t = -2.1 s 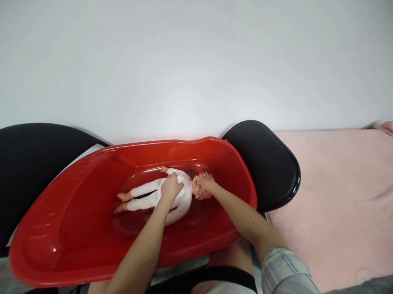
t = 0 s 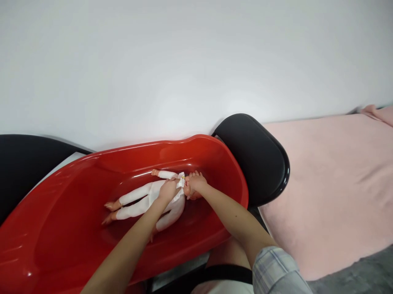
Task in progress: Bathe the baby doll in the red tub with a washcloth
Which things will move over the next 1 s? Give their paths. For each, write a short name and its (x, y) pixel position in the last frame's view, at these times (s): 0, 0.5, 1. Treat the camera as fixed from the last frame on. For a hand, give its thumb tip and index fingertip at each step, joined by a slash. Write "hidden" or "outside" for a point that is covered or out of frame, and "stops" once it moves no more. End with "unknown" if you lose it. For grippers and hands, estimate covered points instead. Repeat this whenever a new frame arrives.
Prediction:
white washcloth: (181, 181) (182, 190) (177, 192)
left hand: (179, 187)/(182, 182) (176, 196)/(179, 197) (173, 193)/(177, 196)

